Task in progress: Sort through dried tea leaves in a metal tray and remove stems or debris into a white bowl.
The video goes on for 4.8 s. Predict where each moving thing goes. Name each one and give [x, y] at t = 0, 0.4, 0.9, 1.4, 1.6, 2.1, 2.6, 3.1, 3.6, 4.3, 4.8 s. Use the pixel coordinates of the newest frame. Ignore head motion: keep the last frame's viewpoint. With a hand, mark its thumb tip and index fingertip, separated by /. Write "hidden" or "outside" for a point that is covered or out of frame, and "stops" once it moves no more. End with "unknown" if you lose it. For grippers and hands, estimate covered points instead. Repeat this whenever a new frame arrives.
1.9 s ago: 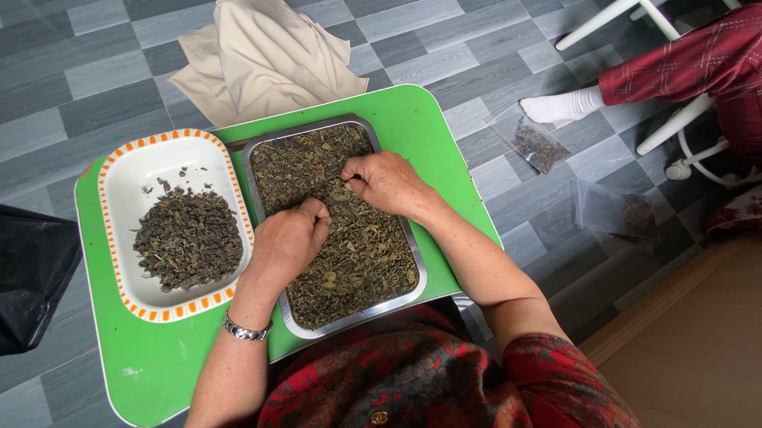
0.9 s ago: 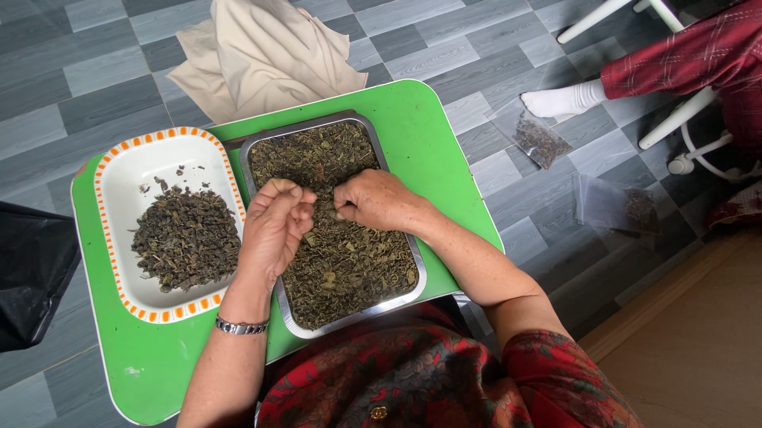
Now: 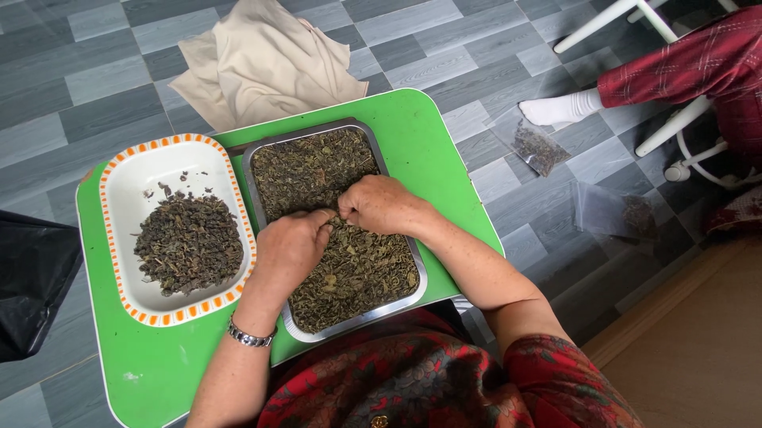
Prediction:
left hand: [325, 227]/[334, 214] [313, 235]/[325, 229] [307, 222]/[316, 218] [309, 221]/[310, 224] [309, 221]/[310, 225] [312, 221]/[307, 228] [314, 220]/[308, 228] [314, 220]/[307, 226] [312, 220]/[305, 228] [315, 219]/[311, 226] [323, 224]/[336, 213]
right hand: [347, 218]/[340, 220] [350, 197]/[342, 197] [342, 205]/[326, 207] [355, 191]/[352, 194] [351, 189]/[352, 193] [343, 216]/[343, 216] [337, 211]/[335, 213] [336, 204]/[332, 212] [346, 195]/[340, 198] [347, 197]/[345, 202] [348, 207]/[349, 211]

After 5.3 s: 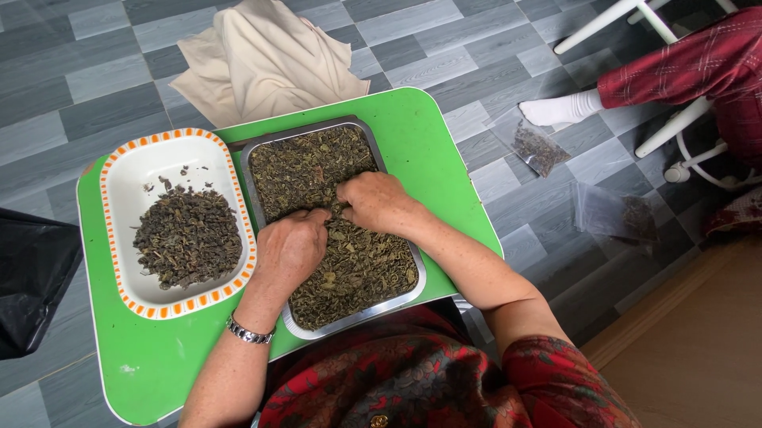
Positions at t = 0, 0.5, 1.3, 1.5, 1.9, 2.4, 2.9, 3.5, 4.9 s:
left hand: [319, 226]/[327, 216] [316, 218]/[323, 209] [318, 218]/[323, 211] [319, 218]/[324, 210] [318, 222]/[328, 211] [316, 225]/[324, 215] [314, 223]/[324, 212] [325, 214]/[326, 212] [313, 206]/[322, 212]
right hand: [346, 211]/[346, 209] [346, 200]/[343, 204] [337, 189]/[336, 194] [341, 187]/[340, 192] [350, 173]/[341, 174] [341, 213]/[337, 207] [339, 207]/[334, 211] [354, 161]/[341, 171] [337, 214]/[331, 214]

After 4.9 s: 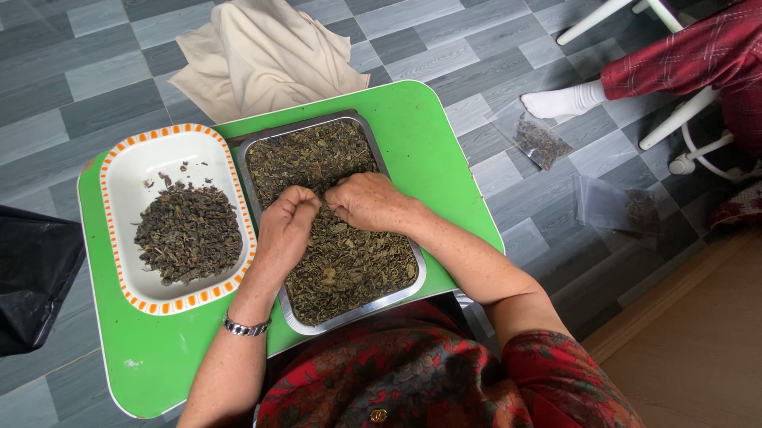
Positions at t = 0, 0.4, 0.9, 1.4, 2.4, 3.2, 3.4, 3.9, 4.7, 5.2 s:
left hand: [313, 203]/[321, 209] [285, 187]/[296, 198] [264, 183]/[276, 195] [267, 182]/[281, 197] [274, 181]/[286, 199] [276, 182]/[288, 200] [278, 182]/[289, 200] [263, 179]/[280, 193] [289, 194]/[296, 187] [300, 209]/[309, 204]
right hand: [336, 210]/[330, 210] [340, 183]/[336, 183] [341, 179]/[345, 190] [344, 180]/[351, 191] [345, 182]/[339, 188] [349, 188]/[344, 190] [350, 196]/[347, 194] [340, 166]/[339, 169] [333, 211]/[323, 215] [334, 195]/[326, 200]

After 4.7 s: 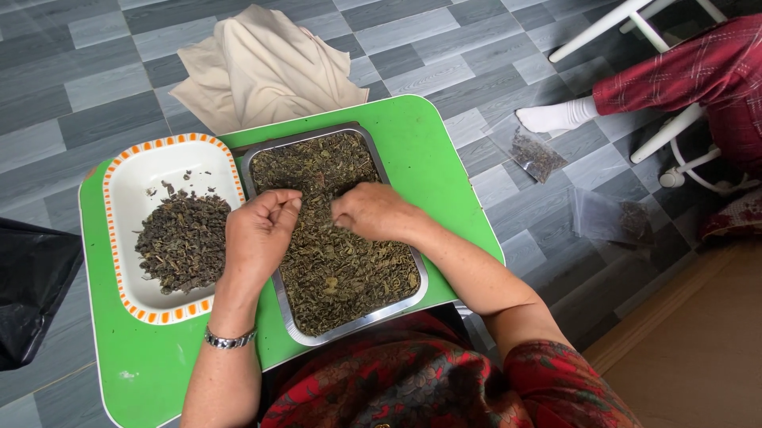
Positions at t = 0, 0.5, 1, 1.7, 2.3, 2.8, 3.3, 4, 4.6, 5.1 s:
left hand: [293, 203]/[301, 196] [304, 219]/[312, 214] [290, 206]/[299, 202] [290, 206]/[299, 201] [290, 209]/[298, 204] [298, 218]/[308, 216] [304, 229]/[321, 230] [289, 234]/[303, 234] [295, 233]/[307, 229] [314, 243]/[334, 246]
right hand: [336, 221]/[326, 225] [338, 205]/[330, 210] [327, 218]/[314, 210] [327, 217]/[310, 217] [331, 198]/[328, 204] [331, 182]/[336, 201] [339, 175]/[340, 187] [340, 192]/[328, 191] [330, 206]/[324, 214] [336, 218]/[327, 221]

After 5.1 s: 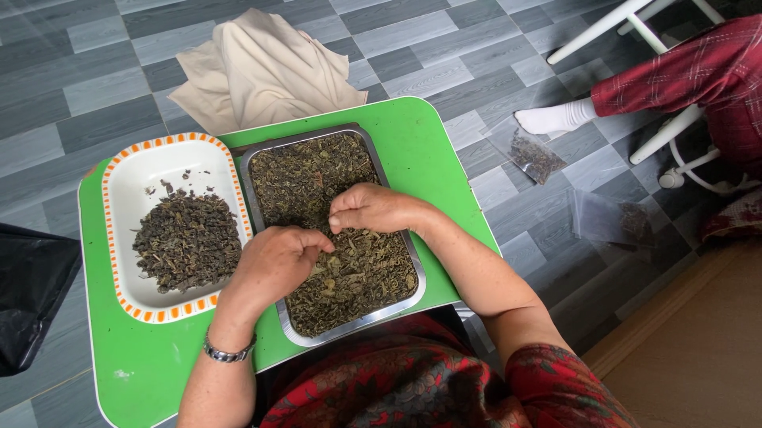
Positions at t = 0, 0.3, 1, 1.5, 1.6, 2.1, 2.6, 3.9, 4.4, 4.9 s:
left hand: [311, 243]/[331, 245] [307, 236]/[320, 233] [315, 239]/[321, 235] [315, 238]/[322, 233] [314, 238]/[323, 233] [316, 238]/[323, 235] [337, 251]/[336, 244] [294, 208]/[310, 216] [281, 205]/[294, 216] [286, 204]/[302, 217]
right hand: [332, 217]/[324, 221] [336, 230]/[328, 232] [344, 255]/[333, 248] [337, 247]/[331, 245] [335, 245]/[329, 244] [332, 218]/[323, 220] [331, 197]/[328, 209] [336, 224]/[328, 229] [334, 224]/[323, 226] [335, 230]/[328, 232]

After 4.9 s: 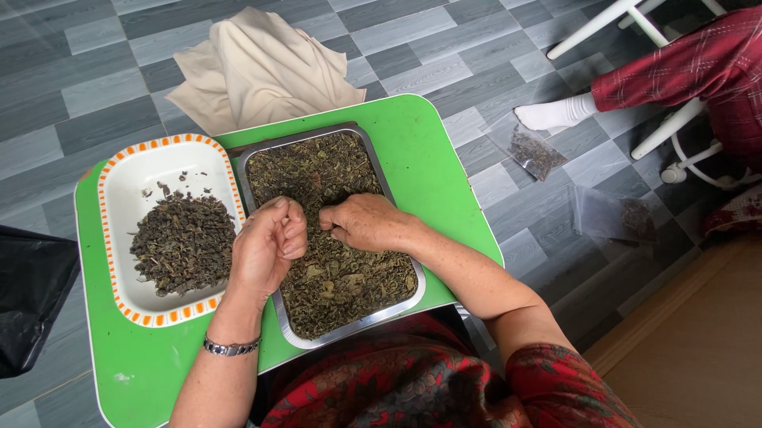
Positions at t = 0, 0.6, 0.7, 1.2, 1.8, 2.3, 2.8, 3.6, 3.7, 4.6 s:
left hand: [283, 203]/[299, 216] [283, 202]/[298, 215] [284, 202]/[299, 216] [263, 197]/[281, 209] [262, 196]/[278, 209] [264, 194]/[280, 207] [264, 193]/[280, 207] [262, 191]/[279, 204] [260, 190]/[278, 203] [242, 187]/[264, 197]
right hand: [333, 229]/[326, 230] [322, 244]/[318, 247] [322, 249]/[318, 249] [322, 219]/[318, 225] [319, 213]/[315, 222] [311, 237]/[297, 235] [321, 217]/[315, 222] [313, 223]/[305, 228] [312, 224]/[302, 227] [317, 217]/[307, 221]

